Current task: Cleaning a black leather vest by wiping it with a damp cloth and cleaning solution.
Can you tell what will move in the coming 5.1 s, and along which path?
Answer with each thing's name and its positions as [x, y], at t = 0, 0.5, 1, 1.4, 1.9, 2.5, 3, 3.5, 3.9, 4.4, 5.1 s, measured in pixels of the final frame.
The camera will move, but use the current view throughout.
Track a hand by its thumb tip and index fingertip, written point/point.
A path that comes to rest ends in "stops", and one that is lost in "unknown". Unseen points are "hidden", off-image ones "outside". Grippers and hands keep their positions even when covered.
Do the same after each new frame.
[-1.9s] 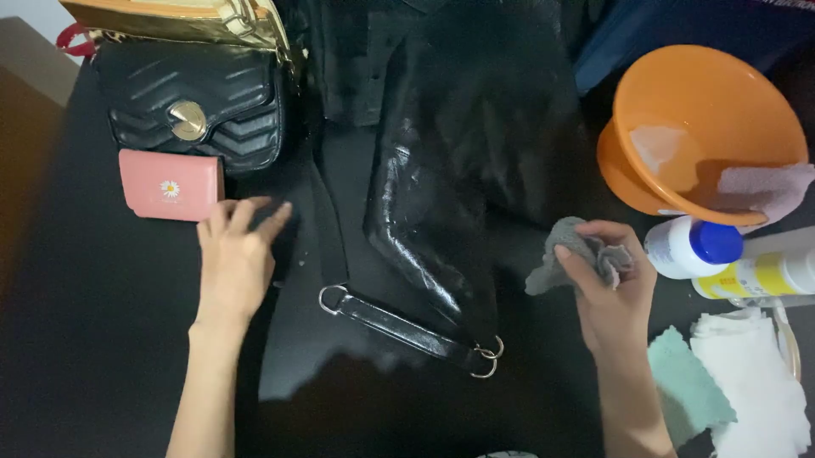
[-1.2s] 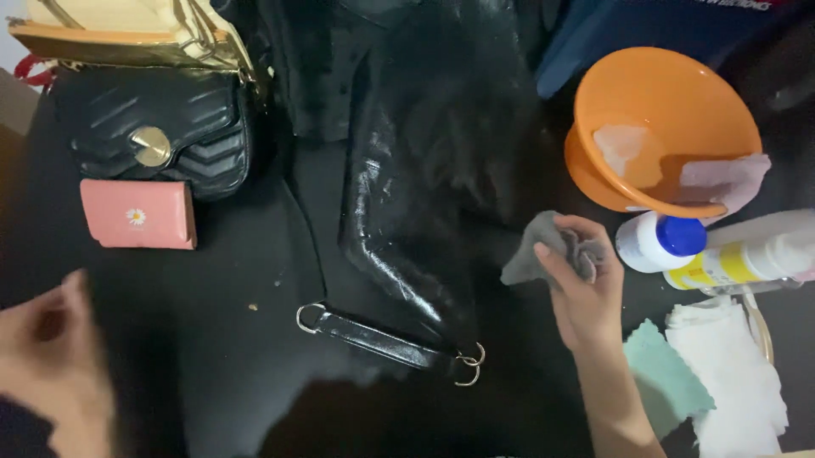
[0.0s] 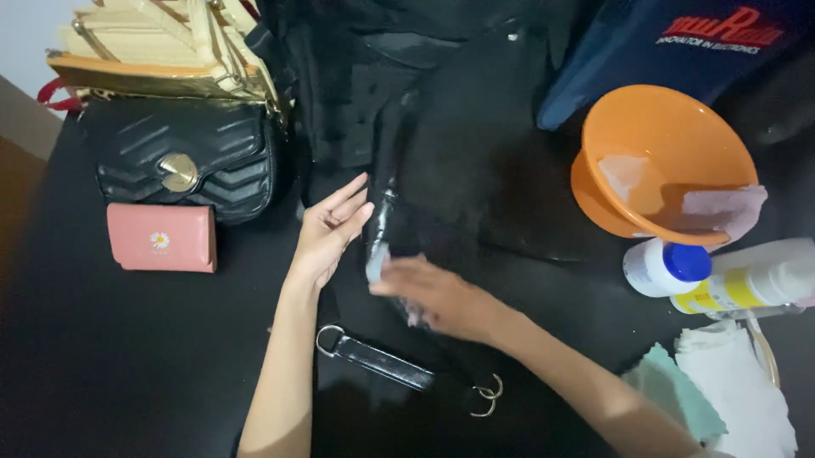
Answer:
grey wiping cloth: [386, 272] [417, 231] [379, 246] [390, 312] [391, 327] [413, 317] [505, 309] [511, 319] [552, 205] [501, 143] [367, 182]
black leather vest: [452, 197] [454, 205] [454, 209] [452, 217] [449, 221] [453, 220] [467, 219] [495, 211] [494, 210] [478, 211] [465, 202]
left hand: [369, 211]/[362, 177] [377, 211]/[368, 181] [370, 206]/[372, 188] [366, 199]/[371, 182] [366, 200]/[371, 183] [367, 199]/[373, 184] [372, 202]/[376, 183] [386, 219]/[377, 186] [389, 215]/[380, 187] [392, 215]/[384, 192] [390, 220]/[384, 205]
right hand: [407, 308]/[372, 287] [437, 265]/[405, 230] [395, 285]/[368, 256] [414, 331]/[379, 313] [408, 351]/[374, 321] [413, 328]/[395, 304] [509, 302]/[500, 288] [516, 315]/[516, 302] [533, 216]/[552, 179] [495, 168]/[496, 132] [383, 211]/[357, 179]

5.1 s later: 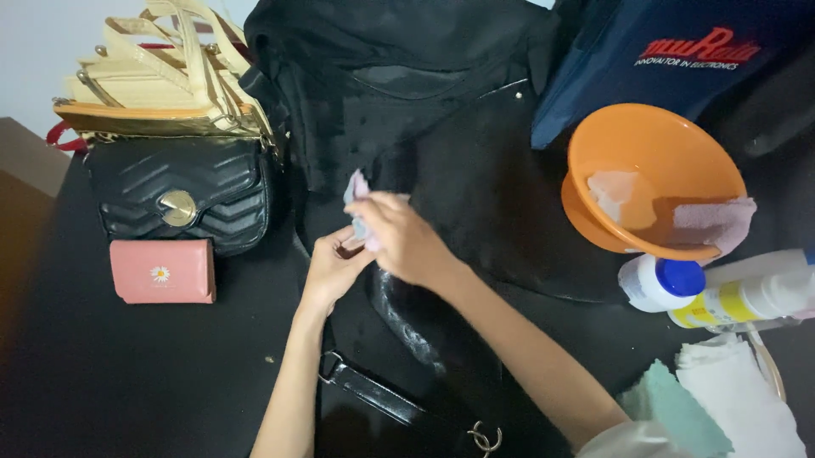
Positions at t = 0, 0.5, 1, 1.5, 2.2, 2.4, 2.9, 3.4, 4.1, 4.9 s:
grey wiping cloth: [360, 210] [457, 176] [370, 198] [422, 221] [552, 290] [550, 292] [561, 291] [560, 292] [575, 287] [571, 288]
black leather vest: [452, 229] [446, 241] [461, 232] [458, 262] [459, 248] [455, 250] stops
left hand: [384, 244]/[378, 230] [389, 244]/[376, 220] [385, 253]/[351, 204] [387, 253]/[349, 206] [392, 254]/[366, 206] [390, 254]/[365, 206] [387, 254]/[374, 214] stops
right hand: [377, 237]/[350, 207] [449, 173]/[447, 142] [380, 218]/[361, 199] [420, 220]/[422, 196] [544, 287]/[544, 254] [541, 295]/[536, 260] [567, 287]/[561, 274] [564, 289]/[563, 274] [569, 297]/[576, 276] [558, 314]/[574, 280]

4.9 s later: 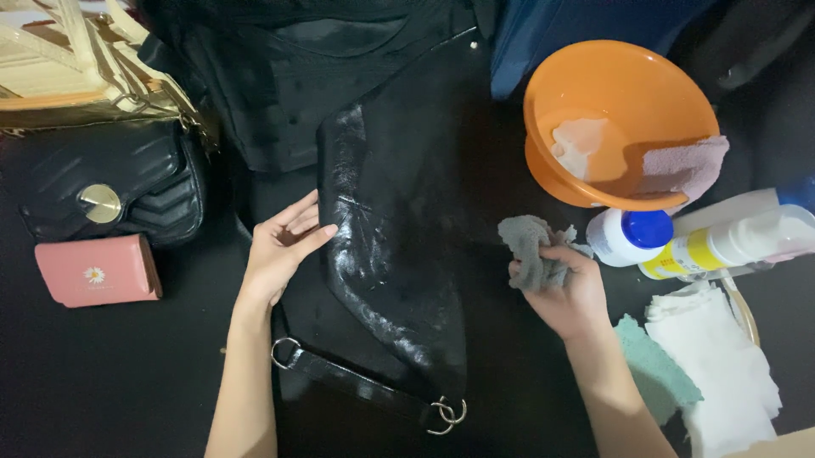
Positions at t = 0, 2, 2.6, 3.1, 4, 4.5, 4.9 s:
grey wiping cloth: [536, 251] [536, 247] [537, 248] [537, 249] [436, 235] [507, 254] [528, 260]
left hand: [335, 232]/[319, 192] outside [483, 309]/[457, 276] [462, 292]/[444, 277] [462, 295]/[438, 283] [461, 290]/[438, 283] [466, 310]/[437, 285]
right hand: [523, 279]/[539, 242] [533, 255]/[536, 238] [518, 272]/[533, 255] [522, 258]/[532, 234] [440, 270]/[431, 233] [525, 294]/[505, 251] [542, 283]/[521, 244]

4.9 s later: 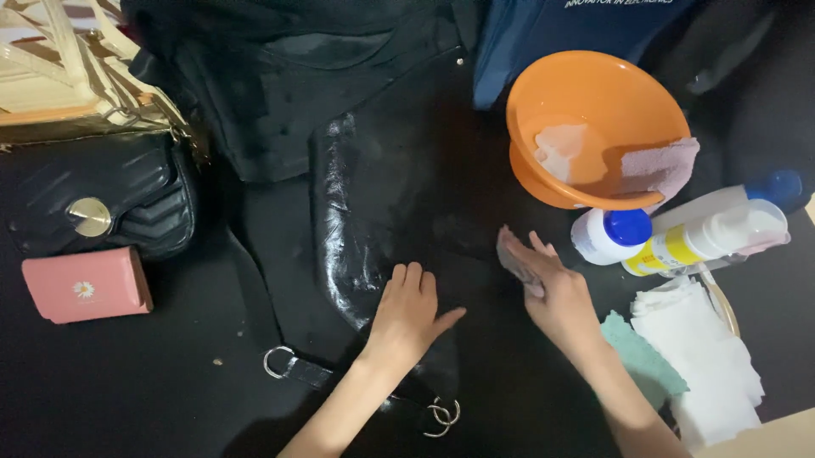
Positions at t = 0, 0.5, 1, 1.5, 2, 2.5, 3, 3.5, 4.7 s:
grey wiping cloth: [516, 261] [456, 237] [556, 273] [546, 298] [545, 326] [536, 321] [472, 365] [473, 364] [394, 303]
black leather vest: [406, 221] [405, 220] [405, 222] [405, 218] [405, 213] [397, 194] [409, 182] [408, 201] [393, 199]
left hand: [458, 312]/[428, 289] [467, 341]/[425, 291] [465, 342]/[429, 284] [458, 277]/[430, 256] [436, 269]/[423, 269] [406, 271]/[403, 272] [367, 197]/[342, 215] [382, 248]/[372, 251] [380, 267]/[375, 281]
right hand: [529, 283]/[508, 246] [474, 272]/[448, 227] [559, 295]/[548, 259] [546, 275]/[541, 273] [548, 277]/[538, 274] [566, 273]/[554, 280] [483, 303]/[461, 327] [514, 312]/[480, 293] [386, 310]/[381, 303]

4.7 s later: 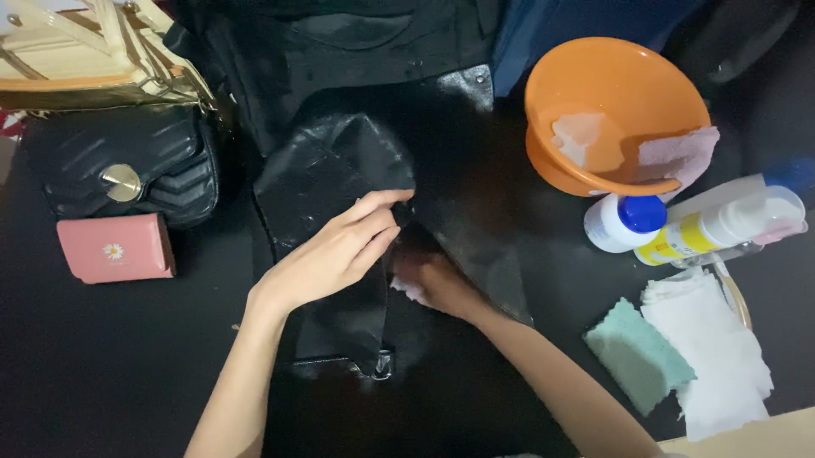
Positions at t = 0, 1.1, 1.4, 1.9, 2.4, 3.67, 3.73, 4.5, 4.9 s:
grey wiping cloth: [406, 282] [393, 241] [393, 246] [396, 258] [391, 275] hidden hidden [448, 325] [458, 338]
black leather vest: [410, 178] [402, 182] [401, 181] [396, 184] [395, 185] [395, 190] [395, 191] [401, 192] [405, 192]
left hand: [397, 237]/[392, 252] [369, 232]/[373, 251] [367, 230]/[371, 248] [369, 234]/[370, 253] [369, 233]/[368, 251] [382, 228]/[385, 247] [383, 226]/[386, 246] [382, 224]/[395, 217] [397, 239]/[395, 249]
right hand: [399, 288]/[393, 281] [398, 234]/[391, 225] [387, 243]/[386, 239] [381, 263]/[388, 263] [390, 280]/[382, 263] [412, 282]/[414, 277] [419, 288]/[422, 284] [453, 333]/[452, 281] [473, 355]/[435, 306]

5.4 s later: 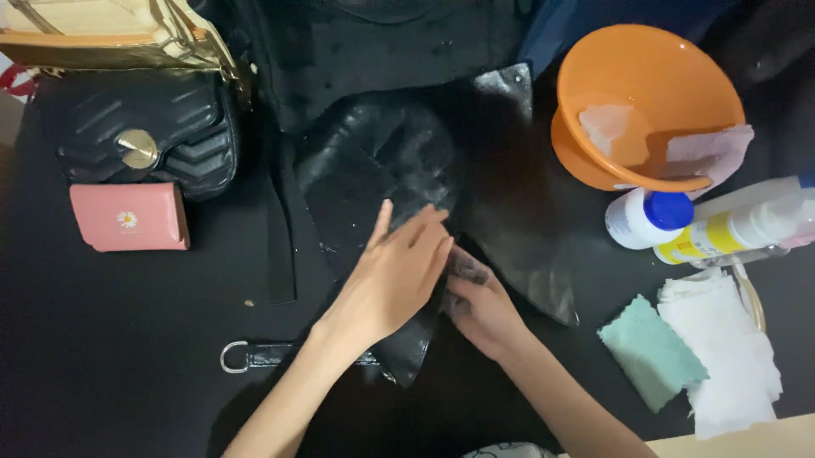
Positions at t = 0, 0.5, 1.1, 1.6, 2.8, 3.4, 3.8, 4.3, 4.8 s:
grey wiping cloth: [463, 271] [489, 255] [510, 230] [514, 219] [469, 197] [484, 174] [497, 169] [517, 181] [513, 170]
black leather vest: [433, 186] [431, 201] [417, 188] [413, 185] [416, 130] [408, 121] [411, 110] [412, 111] [430, 122]
left hand: [445, 246]/[442, 241] [311, 225]/[288, 201] [474, 311]/[402, 241] [446, 318]/[407, 280] [417, 203]/[375, 163] [392, 183]/[360, 144] [374, 158]/[304, 134] [330, 149]/[343, 128] [351, 151]/[333, 76]
right hand: [439, 280]/[428, 242] [451, 259]/[443, 257] [463, 238]/[454, 230] [470, 235]/[466, 216] [496, 209]/[448, 186] [490, 194]/[468, 143] [510, 170]/[496, 112] [548, 209]/[497, 105] [533, 198]/[490, 144]

